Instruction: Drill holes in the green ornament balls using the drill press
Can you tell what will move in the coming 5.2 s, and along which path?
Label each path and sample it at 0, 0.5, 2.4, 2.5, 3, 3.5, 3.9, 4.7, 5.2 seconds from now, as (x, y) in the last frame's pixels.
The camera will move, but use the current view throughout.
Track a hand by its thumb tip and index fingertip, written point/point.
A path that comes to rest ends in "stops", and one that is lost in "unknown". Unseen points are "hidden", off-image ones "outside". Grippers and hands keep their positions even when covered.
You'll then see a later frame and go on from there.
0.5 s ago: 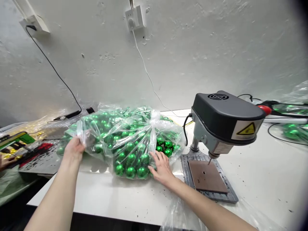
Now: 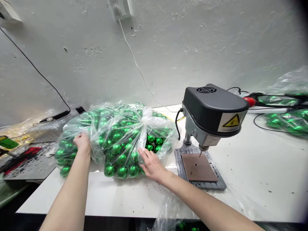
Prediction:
knotted clear plastic bag of green balls: (126, 141) (125, 139) (141, 144) stops
drill press lever with red knob: (248, 103) (248, 103) (248, 103) (248, 103) (241, 110) (234, 109) (235, 107) (237, 110) (249, 120)
shiny green ornament ball: hidden hidden (196, 173) (195, 173) (200, 166) (183, 165) (193, 158) (199, 161) (199, 161)
left hand: (85, 133)/(87, 131) (92, 130)/(84, 132) (200, 173)/(186, 160) (199, 172)/(186, 160) (209, 171)/(194, 156) (181, 161)/(177, 156) (198, 161)/(189, 152) (205, 164)/(194, 155) (206, 165)/(195, 156)
right hand: (143, 166)/(137, 150) (136, 166)/(141, 149) unknown

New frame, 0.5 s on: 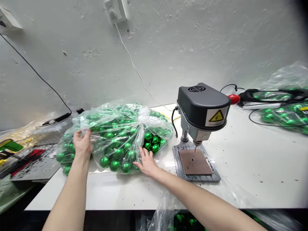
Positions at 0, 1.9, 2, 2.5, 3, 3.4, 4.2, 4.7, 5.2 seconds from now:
knotted clear plastic bag of green balls: (124, 138) (137, 140) stops
drill press lever with red knob: (232, 101) (232, 101) (232, 101) (228, 106) (222, 105) (224, 104) (224, 106) (233, 114) (237, 120)
shiny green ornament ball: hidden (191, 167) (190, 167) (195, 160) (179, 160) (189, 153) (194, 156) stops
left hand: (93, 130)/(85, 132) (194, 166)/(183, 155) (193, 165)/(182, 155) (203, 164)/(190, 151) (177, 156)/(173, 152) (193, 156)/(185, 147) (200, 158)/(190, 150) stops

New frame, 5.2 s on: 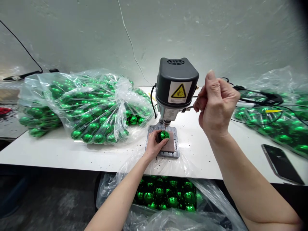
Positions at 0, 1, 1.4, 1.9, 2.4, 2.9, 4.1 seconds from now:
drill press lever with red knob: (198, 105) (199, 99) (197, 110) (194, 116) (194, 116) (196, 104) (199, 103)
left hand: (168, 139)/(162, 132) (167, 139)/(163, 132) (166, 139)/(162, 131) (166, 139)/(162, 131) (166, 138)/(162, 131) (161, 158)/(158, 156) (162, 136)/(158, 128)
right hand: (212, 71)/(203, 97) (208, 61)/(202, 88) (208, 87)/(201, 110) (203, 114)/(196, 127) (200, 115)/(194, 124) (208, 74)/(200, 97) (210, 74)/(202, 98)

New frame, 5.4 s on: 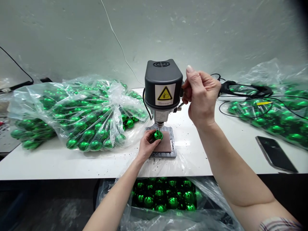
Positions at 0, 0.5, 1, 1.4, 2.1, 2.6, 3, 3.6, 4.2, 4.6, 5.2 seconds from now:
drill press lever with red knob: (187, 99) (186, 99) (185, 110) (184, 117) (186, 110) (184, 104) (183, 103) (186, 103) stops
shiny green ornament ball: (158, 135) (159, 137) (159, 137) (159, 138) (158, 138) (163, 193) hidden hidden hidden hidden hidden
shiny green ornament ball: hidden hidden hidden hidden hidden hidden (127, 120) (144, 135) (151, 140) (156, 139) (152, 134)
left hand: (161, 140)/(156, 131) (164, 141)/(159, 131) (164, 141)/(159, 131) (164, 141)/(159, 132) (163, 140)/(155, 134) (152, 150)/(151, 148) (134, 126)/(133, 121) (143, 133)/(142, 133) (155, 144)/(150, 133) (162, 142)/(156, 133) (154, 134)/(151, 128)
right hand: (188, 65)/(187, 91) (188, 66)/(187, 90) (189, 91)/(186, 111) (186, 113)/(184, 128) (189, 96)/(186, 115) (186, 77)/(186, 98) (187, 77)/(186, 97) (189, 76)/(187, 97) stops

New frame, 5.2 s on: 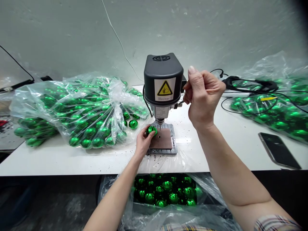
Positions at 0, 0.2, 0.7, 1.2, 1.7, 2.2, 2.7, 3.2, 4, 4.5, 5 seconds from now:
drill press lever with red knob: (187, 97) (187, 97) (187, 95) (186, 95) (185, 94) (186, 95) (186, 108) (184, 114) (185, 102) (186, 100) (188, 99)
shiny green ornament ball: (152, 131) (152, 132) (158, 134) (157, 135) (158, 135) (160, 134) (160, 134) (160, 134) (167, 180) hidden hidden
shiny green ornament ball: (133, 124) (133, 124) (133, 124) (133, 124) (133, 124) (133, 124) (133, 124) (133, 124) (133, 124) (141, 122) (170, 154)
left hand: (154, 131)/(151, 125) (155, 131)/(152, 125) (161, 139)/(158, 126) (164, 137)/(156, 129) (163, 138)/(156, 129) (162, 139)/(159, 128) (162, 139)/(158, 129) (162, 139)/(158, 129) (145, 136)/(144, 134) (139, 122)/(136, 120) (163, 146)/(162, 140)
right hand: (191, 67)/(188, 92) (192, 65)/(187, 90) (190, 58)/(187, 86) (191, 58)/(189, 87) (191, 59)/(188, 87) (189, 61)/(189, 87) (191, 94)/(186, 112) (186, 116)/(185, 129) (191, 76)/(187, 97) stops

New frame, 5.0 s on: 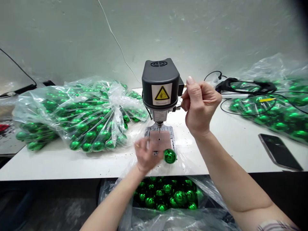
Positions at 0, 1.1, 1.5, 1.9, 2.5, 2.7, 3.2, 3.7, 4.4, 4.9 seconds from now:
drill press lever with red knob: (185, 103) (186, 102) (187, 102) (187, 102) (186, 102) (185, 102) (184, 105) (183, 113) (184, 113) (183, 99)
shiny green ornament ball: hidden (145, 141) (152, 137) (160, 135) (162, 136) (160, 137) (158, 137) (157, 137) (157, 138) (160, 203)
left hand: (162, 148)/(162, 142) (139, 133)/(141, 135) (151, 136)/(147, 130) (160, 140)/(155, 128) (164, 140)/(159, 131) (164, 140)/(159, 131) (165, 141)/(158, 132) (164, 141)/(158, 132) (164, 140)/(156, 133) (138, 130)/(139, 133)
right hand: (189, 79)/(185, 100) (189, 78)/(184, 100) (190, 77)/(184, 100) (189, 77)/(184, 99) (191, 78)/(184, 99) (190, 78)/(184, 99) (188, 82)/(184, 103) (185, 105)/(183, 122) (186, 104)/(185, 120) (184, 72)/(182, 93)

